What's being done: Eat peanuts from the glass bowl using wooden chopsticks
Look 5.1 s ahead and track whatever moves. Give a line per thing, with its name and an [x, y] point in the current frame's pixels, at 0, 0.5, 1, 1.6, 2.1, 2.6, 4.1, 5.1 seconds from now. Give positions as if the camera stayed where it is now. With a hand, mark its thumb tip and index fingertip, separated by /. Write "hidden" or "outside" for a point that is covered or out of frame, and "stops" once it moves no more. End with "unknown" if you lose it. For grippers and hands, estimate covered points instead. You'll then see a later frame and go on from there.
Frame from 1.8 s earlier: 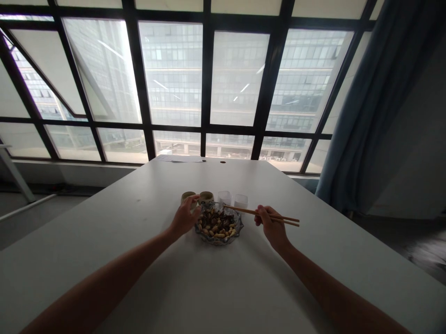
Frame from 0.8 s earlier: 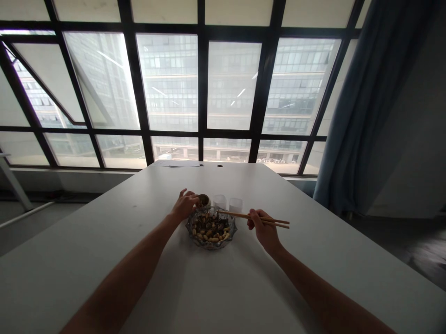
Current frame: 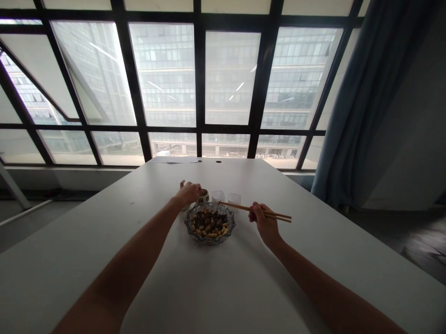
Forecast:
pair of wooden chopsticks: [257, 212] [261, 210] [251, 211] [254, 217] [238, 223] [235, 229] [232, 230] [250, 213]
left hand: [204, 192]/[202, 193] [220, 200]/[218, 187] [222, 202]/[224, 185] [208, 198]/[208, 194] [192, 212]/[194, 208] [192, 212]/[195, 207] [191, 212]/[195, 207] [182, 210]/[179, 199]
right hand: [254, 202]/[251, 212] [258, 200]/[255, 209] [248, 203]/[246, 209] [248, 206]/[245, 216] [232, 216]/[233, 226] [224, 222]/[227, 234] [222, 224]/[225, 234] [250, 204]/[247, 211]

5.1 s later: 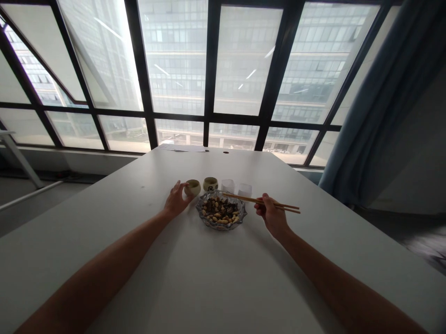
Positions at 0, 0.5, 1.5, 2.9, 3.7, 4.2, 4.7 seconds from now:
pair of wooden chopsticks: [262, 202] [260, 207] [260, 202] [237, 190] stops
left hand: [192, 196]/[188, 185] [192, 197]/[189, 188] [192, 199]/[189, 195] [192, 196]/[188, 184] [202, 199]/[192, 207] stops
right hand: [264, 192]/[258, 200] [253, 201]/[252, 208] [257, 192]/[252, 201] [225, 184]/[229, 194] [234, 177]/[237, 189] stops

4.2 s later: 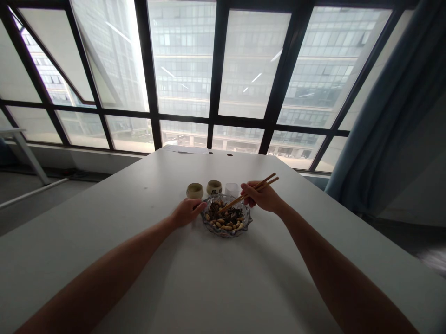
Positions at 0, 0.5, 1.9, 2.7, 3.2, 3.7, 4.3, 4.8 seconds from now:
pair of wooden chopsticks: [249, 193] [246, 193] [268, 180] [256, 189] [254, 190] [249, 191] [251, 190] [266, 181]
right hand: [240, 184]/[243, 196] [239, 184]/[240, 195] [264, 169]/[261, 180] [247, 180]/[250, 192] [245, 181]/[247, 193] [241, 184]/[243, 195] [245, 179]/[245, 192] [268, 169]/[263, 180]

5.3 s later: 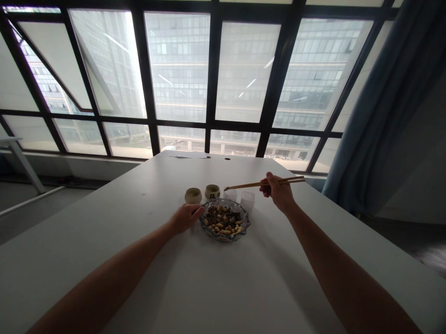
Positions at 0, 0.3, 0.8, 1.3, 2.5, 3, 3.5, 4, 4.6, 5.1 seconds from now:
pair of wooden chopsticks: [266, 183] [268, 182] [274, 180] [271, 180] [252, 196] [256, 190] [265, 177] [268, 178] [261, 181] [232, 198]
pale peanut: hidden hidden hidden hidden hidden hidden [225, 178] [229, 178] [225, 190] [202, 199]
small dark snack piece: [226, 188] [229, 185] [234, 177] hidden hidden hidden hidden hidden hidden hidden
left hand: [204, 208]/[193, 217] [204, 209]/[193, 217] [203, 208]/[193, 217] [203, 208]/[193, 217] [203, 209]/[193, 218] [194, 202]/[190, 192] [194, 207]/[191, 204] [194, 208]/[192, 204] [194, 207]/[193, 192] [197, 208]/[196, 188]
right hand: [267, 171]/[262, 182] [269, 169]/[265, 181] [272, 169]/[267, 180] [269, 168]/[265, 179] [244, 189]/[249, 201] [250, 181]/[250, 193] [268, 163]/[265, 174] [270, 170]/[269, 175] [256, 172]/[253, 183] [229, 190]/[227, 199]

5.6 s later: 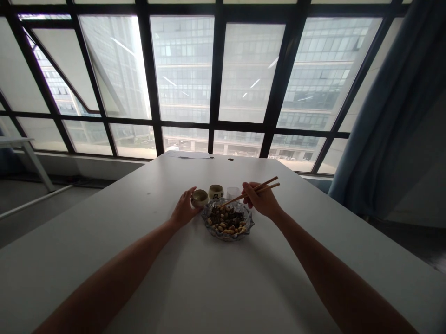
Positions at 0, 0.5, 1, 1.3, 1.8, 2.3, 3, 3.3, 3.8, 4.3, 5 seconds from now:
pair of wooden chopsticks: [249, 193] [246, 198] [243, 201] [244, 200] [245, 200] [244, 201] [262, 188] [264, 186] [263, 186] [265, 183] [272, 183]
small dark snack piece: hidden hidden hidden hidden hidden hidden [224, 194] [226, 190] [224, 195] [225, 188] [235, 183]
right hand: [241, 182]/[242, 195] [234, 194]/[241, 204] [233, 195]/[240, 204] [235, 194]/[242, 203] [238, 192]/[243, 202] [234, 195]/[241, 203] [261, 175]/[263, 185] [264, 175]/[267, 184] [257, 177]/[258, 187] [263, 173]/[265, 182] [269, 174]/[270, 181]

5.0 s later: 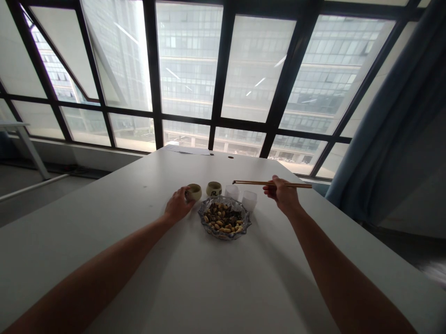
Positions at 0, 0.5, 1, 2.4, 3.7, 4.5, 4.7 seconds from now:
pair of wooden chopsticks: [272, 184] [272, 182] [253, 195] [264, 186] [272, 199] [266, 204] [266, 205]
right hand: [270, 175]/[271, 181] [270, 170]/[268, 181] [243, 187]/[247, 199] [263, 171]/[263, 185] [271, 189]/[275, 196] [266, 196]/[269, 205] [266, 196]/[269, 205]

